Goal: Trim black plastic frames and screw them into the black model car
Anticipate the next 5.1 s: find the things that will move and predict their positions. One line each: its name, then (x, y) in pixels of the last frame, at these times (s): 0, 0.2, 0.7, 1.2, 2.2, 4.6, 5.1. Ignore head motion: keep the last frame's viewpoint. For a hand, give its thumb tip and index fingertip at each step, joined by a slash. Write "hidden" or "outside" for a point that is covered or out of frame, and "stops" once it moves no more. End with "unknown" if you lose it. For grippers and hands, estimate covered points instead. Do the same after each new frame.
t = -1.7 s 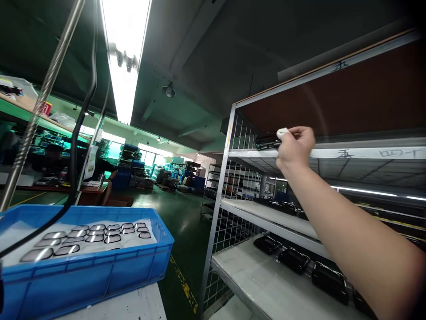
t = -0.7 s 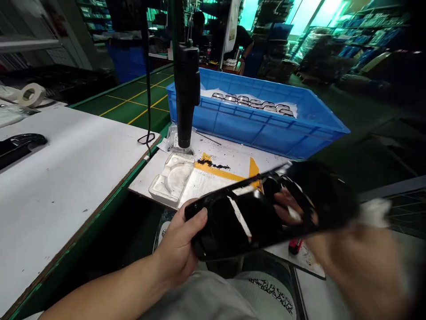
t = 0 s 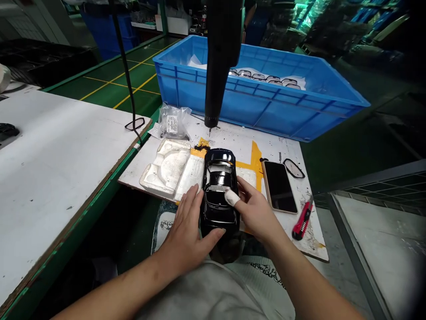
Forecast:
left hand: (218, 229)/(202, 191) (223, 231)/(210, 190) (223, 231)/(215, 192) (219, 227)/(216, 192) (228, 232)/(213, 193) unknown
right hand: (223, 191)/(228, 175) (223, 207)/(237, 183) (230, 227)/(234, 201) (225, 228)/(234, 193) (230, 230)/(233, 194) (255, 84)/(258, 82) unknown

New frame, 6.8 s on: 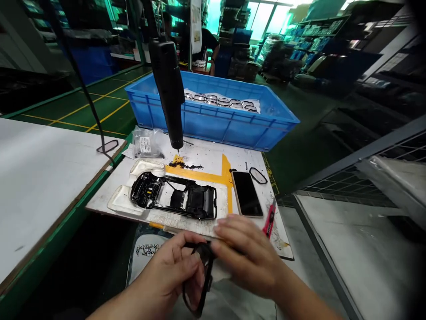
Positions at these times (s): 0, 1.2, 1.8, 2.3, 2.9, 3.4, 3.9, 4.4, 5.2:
black plastic window frame: (198, 277) (188, 244) (187, 247) (191, 273) (196, 286) (191, 287) (185, 288) (181, 290) (182, 289)
red utility knife: (270, 220) (261, 231) (247, 270) (235, 253) (217, 250) (214, 247) hidden hidden hidden
left hand: (197, 250)/(204, 242) (182, 218)/(186, 231) (157, 231)/(183, 226) (200, 238)/(204, 240) (207, 239)/(210, 264) (205, 240)/(201, 266) (201, 242)/(198, 267) (198, 245)/(195, 270) (196, 245)/(191, 274)
right hand: (227, 256)/(221, 242) (258, 219)/(249, 218) (216, 254)/(211, 253) (236, 252)/(218, 239) (211, 298)/(223, 251) (201, 283)/(223, 257) (197, 279)/(218, 263) (192, 285)/(219, 269) (192, 292)/(215, 268)

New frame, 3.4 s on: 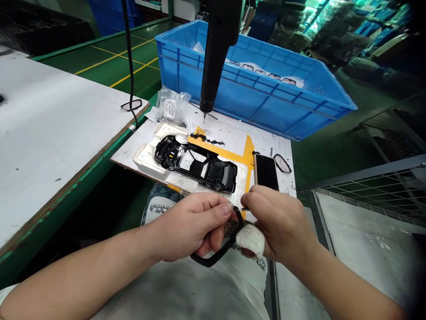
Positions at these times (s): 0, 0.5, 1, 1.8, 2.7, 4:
black plastic window frame: (218, 238) (213, 238) (207, 239) (207, 238) (213, 221) (216, 215)
red utility knife: (248, 210) hidden hidden hidden (269, 194) (238, 237)
left hand: (239, 202)/(228, 224) (234, 204)/(224, 224) (227, 206)/(220, 227) (224, 206)/(217, 229) (224, 193)/(220, 206) (225, 181)/(223, 206)
right hand: (235, 236)/(250, 222) (231, 232)/(244, 226) (223, 236)/(244, 231) (225, 241)/(239, 230) (238, 228)/(230, 223) (223, 233)/(239, 235)

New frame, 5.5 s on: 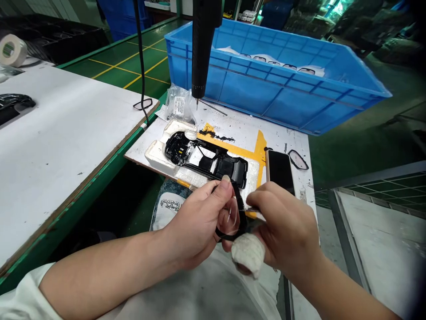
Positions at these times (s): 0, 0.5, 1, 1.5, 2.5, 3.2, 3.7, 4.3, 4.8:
black plastic window frame: (229, 210) (223, 201) (225, 229) (226, 232) (226, 216) (235, 202) (229, 197) (227, 196) (219, 192)
red utility knife: (253, 211) (271, 215) (299, 221) (259, 215) (264, 209) (264, 208) (261, 203) (258, 203) (288, 191)
left hand: (234, 175)/(231, 202) (211, 170)/(220, 189) (247, 202)/(242, 217) (241, 202)/(235, 222) (227, 191)/(230, 196) (236, 177)/(237, 175) (227, 172)/(228, 170) (227, 172)/(227, 170) (224, 172)/(218, 163)
right hand: (235, 218)/(251, 220) (235, 216)/(242, 217) (267, 223)/(268, 213) (242, 225)/(264, 223) (232, 214)/(245, 214) (242, 222)/(259, 206) (236, 213)/(261, 215) (238, 210)/(260, 214) unknown

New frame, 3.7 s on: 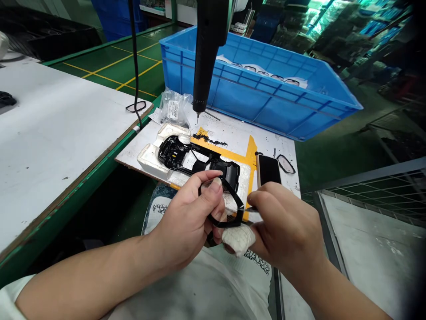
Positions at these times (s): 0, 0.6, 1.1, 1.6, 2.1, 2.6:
black plastic window frame: (222, 203) (219, 202) (212, 197) (263, 203) (242, 195) (230, 184)
red utility knife: (252, 209) (249, 208) (277, 195) (289, 189) (290, 182) (290, 182)
left hand: (219, 178)/(221, 176) (220, 178)/(220, 175) (217, 177)/(211, 169) (285, 181)/(253, 163) (241, 191)/(240, 165) (220, 182)/(220, 193)

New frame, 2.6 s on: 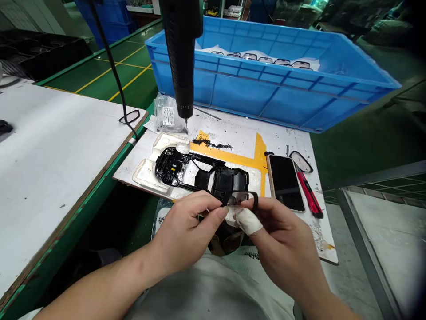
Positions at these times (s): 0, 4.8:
black model car body: (202, 175) (214, 184)
black plastic window frame: (238, 206) (210, 182)
left hand: (226, 205)/(227, 218) (198, 195)/(201, 196)
right hand: (238, 213)/(237, 211) (260, 190)/(250, 177)

